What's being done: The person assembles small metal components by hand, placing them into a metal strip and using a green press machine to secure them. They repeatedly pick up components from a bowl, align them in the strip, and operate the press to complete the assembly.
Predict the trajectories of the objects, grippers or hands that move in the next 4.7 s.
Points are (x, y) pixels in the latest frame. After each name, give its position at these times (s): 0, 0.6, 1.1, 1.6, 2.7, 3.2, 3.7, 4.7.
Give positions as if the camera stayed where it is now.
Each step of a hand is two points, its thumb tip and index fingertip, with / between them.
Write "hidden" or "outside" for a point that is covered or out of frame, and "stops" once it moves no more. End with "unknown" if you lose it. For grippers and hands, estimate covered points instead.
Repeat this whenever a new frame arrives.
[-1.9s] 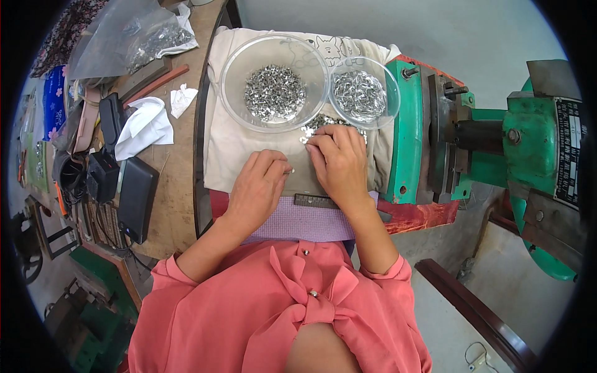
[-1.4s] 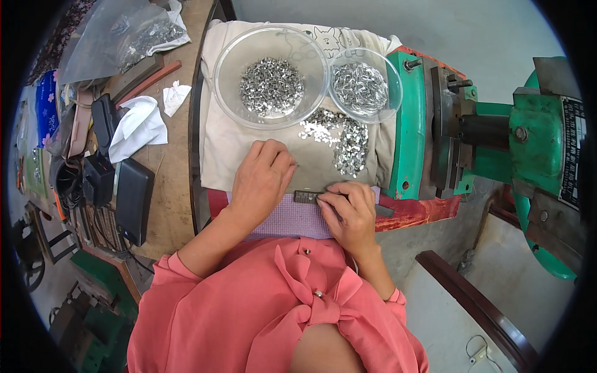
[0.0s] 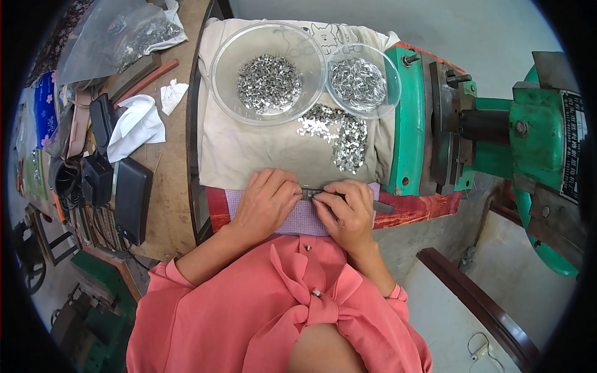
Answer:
left hand: (296, 197)/(295, 191) (292, 140)/(292, 130) (290, 157)/(289, 151) (289, 169)/(288, 165) (307, 202)/(305, 194) (297, 208)/(297, 193) (296, 145)/(298, 132) (285, 162)/(295, 152)
right hand: (318, 203)/(320, 197) (314, 143)/(317, 134) (314, 139)/(317, 134) (315, 140)/(318, 134) (333, 144)/(336, 139) (331, 150)/(334, 144) (327, 163)/(331, 159) (329, 163)/(332, 158)

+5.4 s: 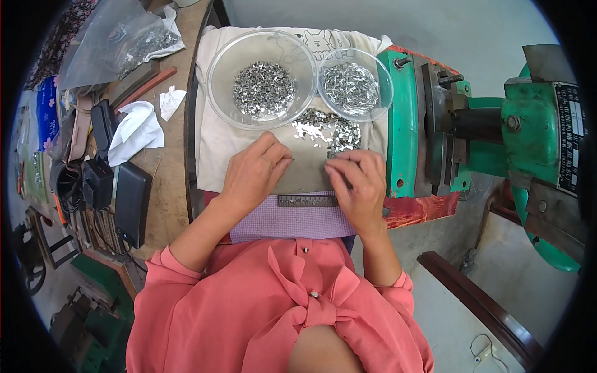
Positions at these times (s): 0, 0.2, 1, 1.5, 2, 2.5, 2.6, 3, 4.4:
left hand: (287, 162)/(283, 157) (278, 180)/(276, 174) (307, 206)/(308, 199) (292, 209)/(292, 199) (294, 205)/(294, 199) (293, 210)/(294, 198) (291, 210)/(292, 197) (289, 208)/(290, 199) (286, 211)/(292, 196)
right hand: (329, 170)/(332, 164) (326, 152)/(328, 145) (327, 204)/(329, 198) (317, 151)/(318, 143) (330, 168)/(335, 163) (332, 207)/(337, 200) (328, 206)/(332, 198) (324, 208)/(329, 201) (327, 169)/(328, 161)

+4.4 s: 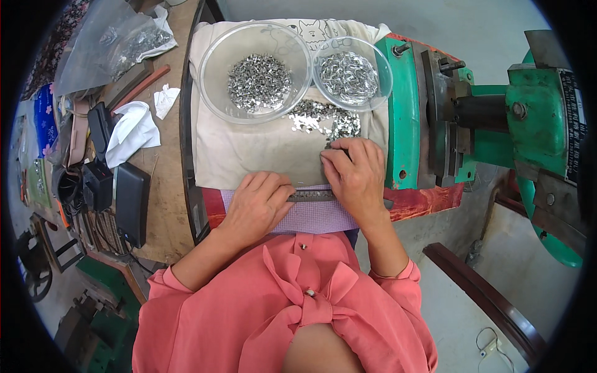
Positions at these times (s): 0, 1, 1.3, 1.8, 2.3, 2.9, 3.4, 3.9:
dark slotted metal strip: (309, 196) (296, 196) (294, 196) (304, 197) (305, 195) (306, 196) (305, 196) (310, 196)
left hand: (287, 206)/(292, 190) (292, 207)/(296, 190) (292, 208)/(298, 184) (293, 205)/(295, 195) (297, 200)/(296, 193) (298, 202)/(297, 194) (298, 202)/(296, 193) (303, 202)/(303, 196)
right hand: (327, 161)/(328, 153) (320, 167)/(318, 160) (320, 167)/(324, 162) (325, 200)/(331, 194) (315, 201)/(317, 194) (321, 152)/(322, 144) (312, 139)/(312, 132) (328, 164)/(330, 158)

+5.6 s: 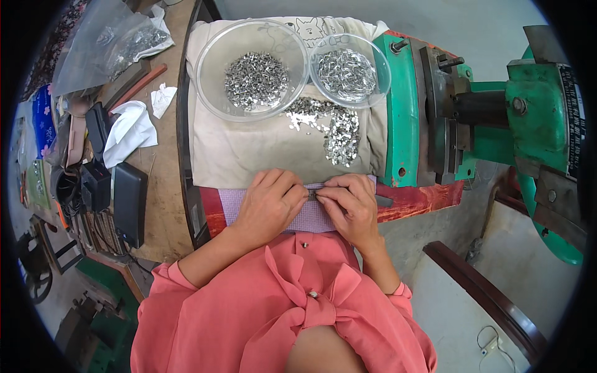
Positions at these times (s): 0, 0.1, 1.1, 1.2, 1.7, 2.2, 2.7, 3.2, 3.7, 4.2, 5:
dark slotted metal strip: (310, 195) (310, 195) (294, 193) (293, 193) (290, 195) (294, 195) (299, 194) (296, 194) (301, 195) (296, 194) (294, 178)
left hand: (302, 199)/(300, 194) (303, 200)/(301, 194) (284, 203)/(283, 193) (283, 203)/(283, 193) (278, 202)/(276, 192) (282, 200)/(282, 192) (290, 200)/(289, 194) unknown
right hand: (321, 200)/(322, 193) (320, 200)/(321, 193) (341, 211)/(348, 206) (335, 203)/(342, 197) (305, 185)/(306, 181) (360, 117)/(365, 111) (350, 169)/(350, 160) (314, 202)/(311, 192) (324, 203)/(322, 192) (323, 204)/(325, 188) (323, 189)/(326, 176)

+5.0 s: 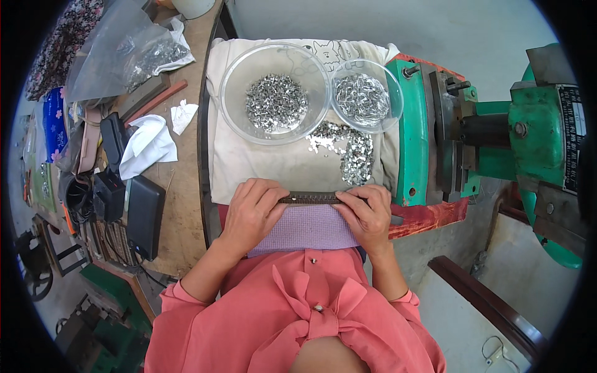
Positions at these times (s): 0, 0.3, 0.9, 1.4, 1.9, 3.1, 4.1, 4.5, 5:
left hand: (281, 207)/(283, 193) (281, 208)/(282, 192) (286, 213)/(285, 203) (291, 212)/(290, 202) (284, 213)/(284, 198) (281, 205)/(279, 192) (282, 203)/(280, 190) (289, 199)/(287, 187) (302, 218)/(301, 212)
right hand: (337, 208)/(340, 195) (336, 208)/(341, 196) (337, 212)/(341, 201) (335, 213)/(339, 201) (334, 212)/(343, 199) (388, 113)/(391, 108) (373, 87)/(373, 89) (375, 84)/(377, 86) (375, 88)/(378, 87)

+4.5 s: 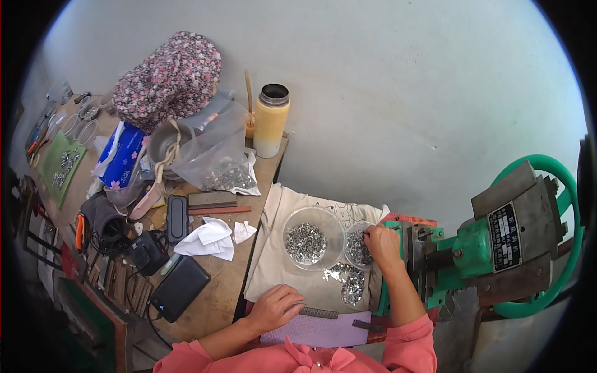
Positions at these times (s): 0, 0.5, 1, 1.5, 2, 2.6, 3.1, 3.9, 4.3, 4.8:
small silver metal clip: hidden hidden (367, 234) (367, 249) (362, 247) (374, 246) (381, 242) (376, 254) (323, 292) (320, 295)
left hand: (301, 308)/(302, 299) (314, 318)/(316, 313) (340, 302)/(345, 295) (362, 262)/(365, 246) (360, 250)/(360, 245) (371, 250)/(368, 247) (379, 247)/(377, 245) (345, 277)/(353, 263) (290, 311)/(294, 297) (289, 314)/(293, 303)
right hand: (369, 234)/(371, 235) (369, 237)/(371, 236) (366, 239)/(368, 235) (364, 249)/(361, 248) (365, 247)/(361, 246) (376, 248)/(370, 242) (384, 243)/(378, 240) (376, 256)/(374, 255) (326, 295)/(328, 293) (324, 297)/(326, 294)

